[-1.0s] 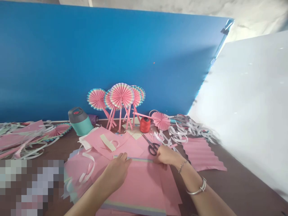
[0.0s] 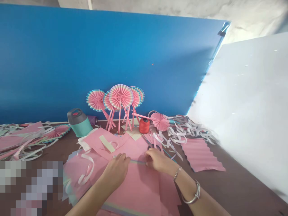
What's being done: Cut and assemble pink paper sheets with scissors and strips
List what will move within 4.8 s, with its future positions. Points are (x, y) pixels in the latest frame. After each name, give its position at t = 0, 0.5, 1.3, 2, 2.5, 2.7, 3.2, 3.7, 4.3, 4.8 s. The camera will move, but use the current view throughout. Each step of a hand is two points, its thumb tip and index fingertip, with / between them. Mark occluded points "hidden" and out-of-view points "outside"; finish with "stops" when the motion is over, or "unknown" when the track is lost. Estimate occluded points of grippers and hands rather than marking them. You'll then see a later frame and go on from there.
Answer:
pink paper sheet with striped edges: (131, 185) (131, 186) (133, 185) (128, 189) (126, 186) (126, 185) stops
dark-handled scissors: (149, 145) (149, 145) (149, 145) (150, 146) (151, 147) (151, 146) (144, 147) (139, 154) stops
left hand: (121, 166)/(127, 168) (131, 164)/(133, 158) (130, 160)/(126, 170) (135, 157)/(132, 165) (133, 152)/(131, 159) (131, 150)/(129, 157) (129, 148)/(127, 154) stops
right hand: (148, 165)/(147, 162) (147, 165)/(144, 164) (145, 151)/(148, 156) (142, 150)/(141, 156) (155, 150)/(154, 148) (154, 150)/(153, 149) (148, 156)/(141, 149) (144, 161)/(136, 156) (142, 162)/(135, 158) (140, 160)/(136, 157)

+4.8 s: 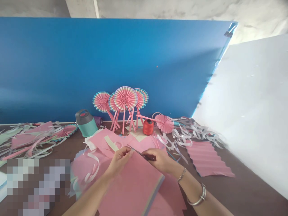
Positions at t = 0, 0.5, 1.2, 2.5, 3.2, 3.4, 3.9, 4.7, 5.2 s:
pink paper sheet with striped edges: (131, 184) (129, 181) (128, 154) (138, 147) (136, 150) stops
dark-handled scissors: (143, 155) (153, 146) (155, 148) stops
left hand: (133, 151)/(133, 156) (132, 148)/(130, 154) (108, 138)/(109, 139) (119, 162)/(125, 162) (123, 166)/(123, 172) (125, 169)/(126, 172) (123, 167)/(123, 172) (122, 166)/(123, 169) (122, 170)/(139, 162)
right hand: (144, 161)/(140, 158) (152, 149)/(152, 146) (158, 148)/(156, 145) (158, 158)/(152, 157) (151, 164)/(152, 165) (151, 165)/(150, 167) (151, 159)/(154, 165) (153, 159)/(155, 164) (153, 161)/(148, 163)

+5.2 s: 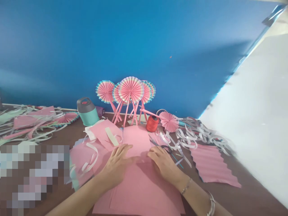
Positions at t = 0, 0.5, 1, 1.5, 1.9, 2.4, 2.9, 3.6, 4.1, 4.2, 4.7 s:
pink paper sheet with striped edges: (136, 145) (136, 145) (136, 145) (137, 145) (137, 145) (137, 142) (126, 133) (137, 144) stops
left hand: (120, 164)/(139, 159) (119, 163)/(133, 164) (112, 163)/(129, 165) (108, 163)/(123, 165) (106, 164)/(122, 166) (116, 157)/(122, 162) (123, 147)/(122, 154) (133, 161)/(135, 164) (126, 158)/(127, 164) (125, 158)/(127, 162) (123, 158)/(125, 160)
right hand: (154, 159)/(148, 160) (151, 163)/(142, 164) (156, 161)/(146, 164) (156, 163)/(151, 165) (158, 163)/(155, 166) (157, 155)/(155, 160) (151, 163)/(148, 165) (151, 162)/(151, 164) (152, 159)/(148, 160) (152, 158)/(150, 160) (152, 158)/(151, 161)

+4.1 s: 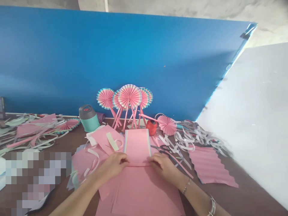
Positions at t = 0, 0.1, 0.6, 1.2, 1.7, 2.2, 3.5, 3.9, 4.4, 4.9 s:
pink paper sheet with striped edges: (137, 148) (137, 148) (137, 147) (137, 147) (137, 147) (137, 147) (133, 142) (138, 148) (137, 149) (136, 151)
left hand: (126, 162)/(128, 168) (125, 162)/(127, 166) (124, 162)/(126, 164) (124, 160)/(128, 165) (130, 164)/(135, 168) (114, 162)/(122, 169) (129, 153)/(130, 157) (124, 154)/(128, 153) (131, 162)/(135, 162) (128, 166)/(129, 172)
right hand: (152, 162)/(148, 164) (152, 162)/(150, 164) (152, 162)/(151, 165) (153, 162)/(150, 163) (154, 167)/(146, 169) (156, 169)/(153, 170) (147, 171)/(141, 169) (152, 169)/(150, 166) (155, 163)/(152, 167) (154, 168)/(152, 169)

